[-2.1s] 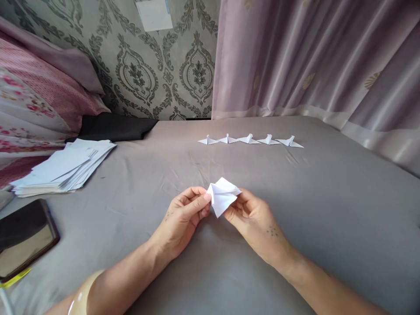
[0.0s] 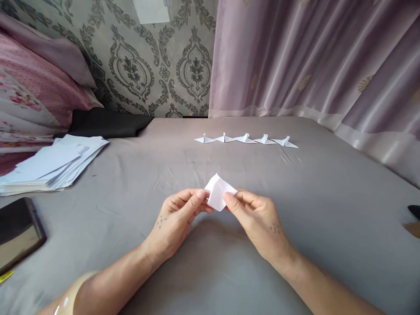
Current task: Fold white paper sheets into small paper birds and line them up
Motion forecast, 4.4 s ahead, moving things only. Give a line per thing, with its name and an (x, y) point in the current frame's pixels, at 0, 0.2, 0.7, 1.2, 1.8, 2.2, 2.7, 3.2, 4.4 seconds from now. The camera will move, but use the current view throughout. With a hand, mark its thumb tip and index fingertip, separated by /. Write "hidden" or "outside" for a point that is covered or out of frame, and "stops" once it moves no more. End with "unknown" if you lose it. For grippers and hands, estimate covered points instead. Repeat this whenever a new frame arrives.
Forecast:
white folded paper bird: (219, 192) (218, 192) (214, 191) (214, 189) (208, 185) (209, 183) (193, 176) (186, 178) (197, 191)
left hand: (207, 193)/(212, 198) (204, 191)/(212, 196) (206, 193)/(211, 201) (207, 194)/(212, 198) (202, 201)/(207, 196) (204, 191)/(206, 191) (183, 181)/(195, 181) (181, 177)/(183, 178) (196, 191)/(195, 186)
right hand: (225, 196)/(224, 212) (226, 194)/(225, 212) (226, 200)/(223, 194) (224, 200)/(219, 200) (227, 202)/(224, 195) (227, 192)/(219, 185) (210, 192)/(204, 189) (209, 196)/(196, 191) (209, 198)/(204, 194)

